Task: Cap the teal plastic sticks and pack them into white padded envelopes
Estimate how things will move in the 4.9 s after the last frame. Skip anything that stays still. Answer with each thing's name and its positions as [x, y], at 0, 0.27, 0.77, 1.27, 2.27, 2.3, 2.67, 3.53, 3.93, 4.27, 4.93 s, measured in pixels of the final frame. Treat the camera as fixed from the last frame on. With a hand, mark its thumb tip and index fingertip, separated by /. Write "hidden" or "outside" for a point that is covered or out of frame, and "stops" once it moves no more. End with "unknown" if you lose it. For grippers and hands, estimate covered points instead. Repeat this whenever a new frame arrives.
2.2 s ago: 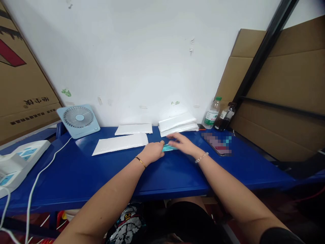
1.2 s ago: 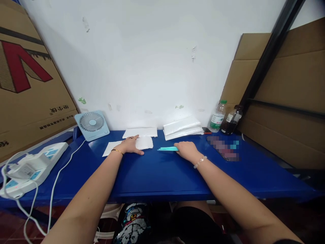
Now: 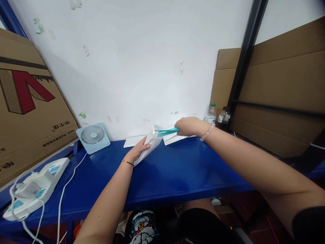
bundle of teal plastic sticks: [169, 131] [162, 125] [152, 119] [152, 121] [147, 121] [148, 120] [144, 116] [145, 120] hidden hidden hidden
white padded envelope: [147, 146] [143, 143] [141, 132] [140, 134] [142, 135] [143, 135] [143, 135] [141, 135] [143, 135] [149, 146] [151, 140]
left hand: [152, 145]/[155, 136] [147, 140]/[152, 134] [144, 132]/[154, 130] [144, 133]/[154, 132] [146, 132]/[154, 130] [146, 132]/[154, 130] [146, 132]/[154, 130] [142, 131]/[152, 129] [147, 134]/[155, 130] [155, 142]/[159, 142] [141, 137]/[139, 136]
right hand: [180, 133]/[180, 133] [177, 124]/[175, 126] [149, 104]/[154, 108] [152, 110]/[158, 111] [148, 118]/[149, 114] [148, 118]/[149, 114] [153, 111]/[153, 106] unknown

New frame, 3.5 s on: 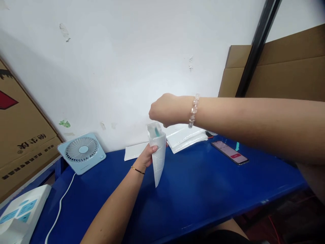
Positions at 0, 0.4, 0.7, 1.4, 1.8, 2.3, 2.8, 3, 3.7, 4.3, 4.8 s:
white padded envelope: [158, 155] [161, 154] [168, 167] [161, 152] [151, 146] stops
white padded envelope: [184, 135] [184, 135] [184, 135] [184, 135] [184, 135] [189, 134] [188, 126] [199, 132] [171, 153] [135, 152] [132, 175]
pile of teal plastic sticks: hidden hidden hidden hidden hidden hidden hidden hidden [190, 156] [180, 162] [184, 162]
left hand: [158, 148]/[166, 141] [164, 151]/[169, 142] [171, 157]/[174, 155] [148, 149]/[143, 147] [152, 152]/[149, 143] [184, 152]/[177, 132] [188, 136]/[185, 126] [188, 141]/[189, 127] [164, 160]/[169, 148] [131, 163]/[136, 143] [159, 180]/[158, 154]

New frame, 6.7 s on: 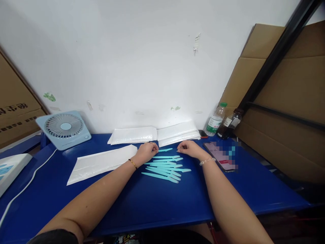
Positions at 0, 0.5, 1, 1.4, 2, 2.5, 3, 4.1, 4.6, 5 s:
left hand: [158, 152]/[158, 151] [161, 156]/[159, 158] [158, 154]/[157, 152] [161, 155]/[158, 157] [158, 158]/[156, 156] [155, 155]/[154, 154] [161, 163]/[159, 162] [164, 161]/[162, 163] [160, 165]/[159, 161] [161, 169]/[157, 167]
right hand: [177, 151]/[178, 151] [176, 157]/[176, 156] [180, 158]/[181, 156] [179, 159]/[180, 158] [172, 164]/[173, 162] [180, 153]/[180, 154] [175, 165]/[177, 163] [178, 165]/[179, 164] [181, 155]/[181, 157] [176, 163]/[177, 163]

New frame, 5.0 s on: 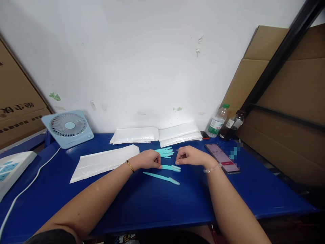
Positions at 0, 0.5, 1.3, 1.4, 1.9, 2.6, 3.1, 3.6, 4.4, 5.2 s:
teal plastic stick: [162, 177] [162, 177] [162, 177] [162, 177] [164, 168] [160, 168] [160, 168] [159, 173] stops
left hand: [162, 169]/[159, 168] [161, 162]/[158, 163] [159, 162]/[158, 162] [159, 160]/[157, 158] [161, 171]/[158, 170] [157, 170]/[153, 170] [158, 170]/[155, 171] [157, 162]/[158, 158] [160, 167]/[163, 165] [160, 165]/[164, 163]
right hand: [177, 164]/[179, 163] [181, 160]/[180, 162] [178, 162]/[180, 164] [181, 157]/[182, 159] [176, 166]/[175, 165] [179, 166]/[178, 167] [176, 168]/[173, 170] [187, 162]/[185, 161] [182, 166]/[181, 164] [177, 167]/[180, 168]

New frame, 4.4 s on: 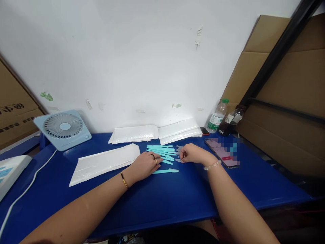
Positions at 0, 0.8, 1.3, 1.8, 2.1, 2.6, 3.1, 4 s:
teal plastic stick: [165, 161] [157, 161] [158, 162] [157, 162] [157, 163] [158, 167] stops
left hand: [161, 165]/[165, 163] [162, 164]/[166, 161] [161, 163]/[160, 164] [161, 164]/[158, 164] [161, 164]/[158, 164] [161, 164]/[159, 165] [162, 165]/[159, 165] [161, 164]/[164, 160]
right hand: [183, 163]/[183, 162] [178, 165]/[181, 165] [176, 167]/[180, 166] [175, 166]/[177, 167] [183, 155]/[182, 155] [182, 158]/[184, 161] [179, 162]/[181, 164] [174, 159]/[174, 161]

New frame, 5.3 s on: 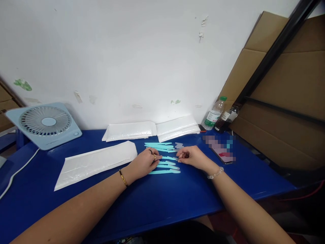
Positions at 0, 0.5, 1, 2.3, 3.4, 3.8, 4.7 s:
left hand: [160, 161]/[165, 160] [162, 162]/[165, 150] [165, 169]/[167, 159] [161, 161]/[160, 148] [160, 161]/[161, 148] [162, 164]/[163, 151] [161, 162]/[162, 148]
right hand: [178, 161]/[178, 158] [186, 150]/[184, 149] [184, 157]/[183, 157] [181, 154]/[181, 154] [183, 149]/[182, 151] [183, 150]/[182, 150] [182, 149]/[177, 148]

